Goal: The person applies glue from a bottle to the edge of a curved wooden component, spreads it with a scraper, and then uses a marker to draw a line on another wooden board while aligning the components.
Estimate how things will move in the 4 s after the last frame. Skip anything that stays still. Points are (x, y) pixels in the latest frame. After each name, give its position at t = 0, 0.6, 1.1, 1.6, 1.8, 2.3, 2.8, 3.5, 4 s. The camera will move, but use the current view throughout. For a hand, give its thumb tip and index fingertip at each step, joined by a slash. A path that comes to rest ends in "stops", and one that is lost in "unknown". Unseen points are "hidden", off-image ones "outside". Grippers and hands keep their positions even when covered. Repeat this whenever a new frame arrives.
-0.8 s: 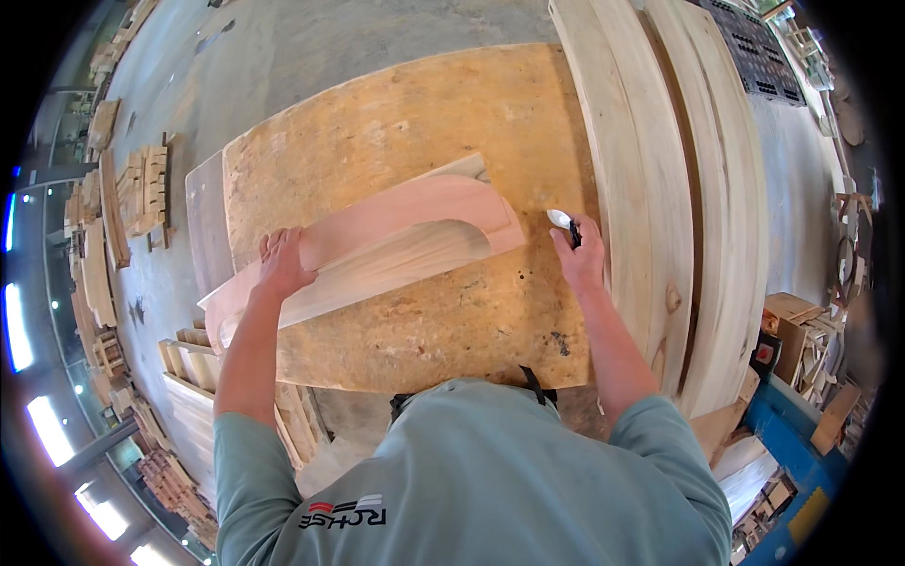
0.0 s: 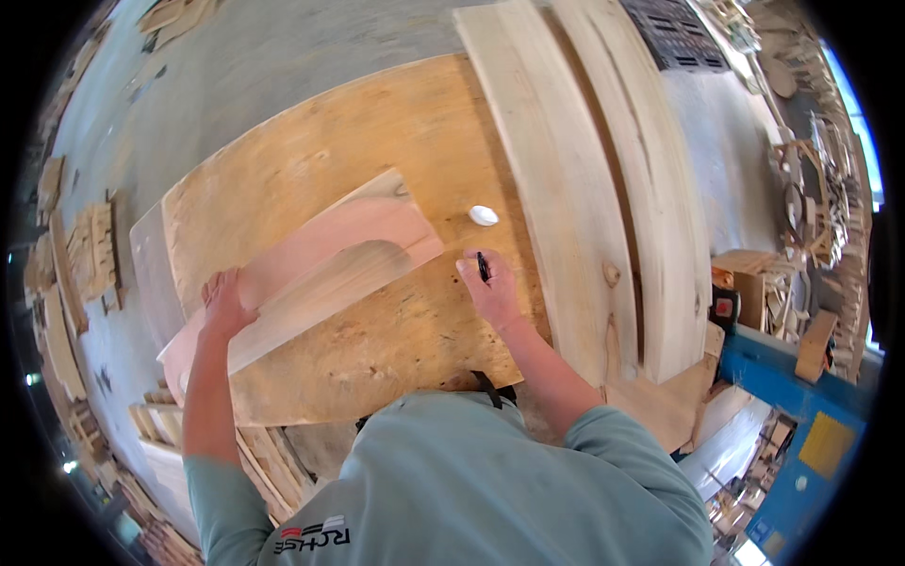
pinkish curved wooden template: (301, 252) (229, 311) (242, 296) (243, 294) (239, 299) (251, 307) (242, 308) (274, 296) (274, 296)
black marker pen: (484, 267) (471, 248) (488, 267) (491, 275) (471, 267) (472, 321) (469, 324) (498, 307) (499, 281)
left hand: (256, 315)/(234, 269) (198, 399)/(193, 401) (187, 383)/(200, 381) (186, 385)/(193, 386) (190, 388)/(194, 378) (177, 377)/(185, 370) (194, 416)/(189, 402) (280, 422)/(296, 439) (350, 448)/(348, 454)
right hand: (467, 264)/(477, 253) (447, 232)/(451, 239) (471, 215)/(480, 225) (466, 223)/(482, 238) (444, 229)/(462, 241) (451, 284)/(466, 302) (461, 281)/(467, 294) (495, 310)/(500, 307) (493, 285)/(499, 280)

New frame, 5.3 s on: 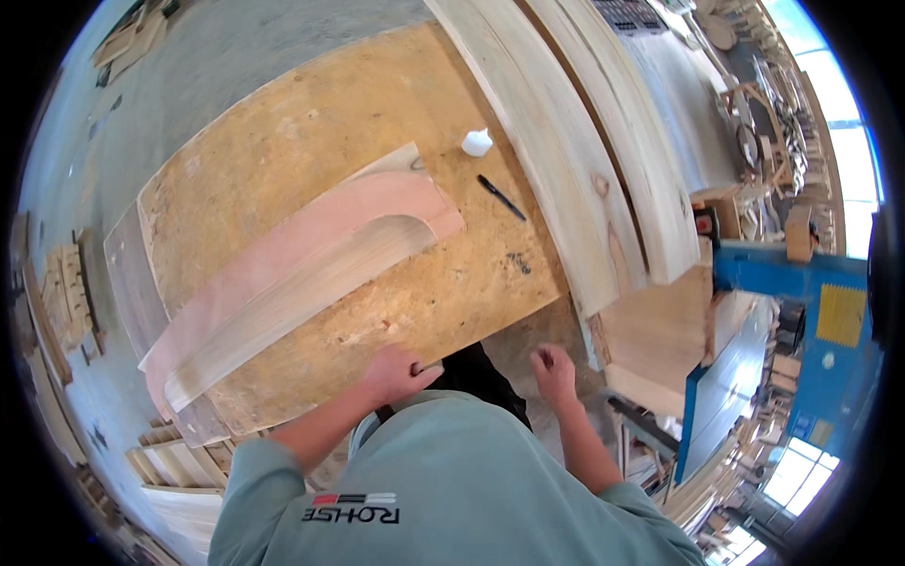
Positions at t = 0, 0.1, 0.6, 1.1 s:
left hand: (434, 373)/(415, 375) (447, 368)/(427, 373) (405, 396)/(389, 398) (454, 490)/(452, 482)
right hand: (534, 357)/(539, 353) (522, 406)/(527, 409) (484, 442)/(478, 445) (469, 493)/(459, 474)

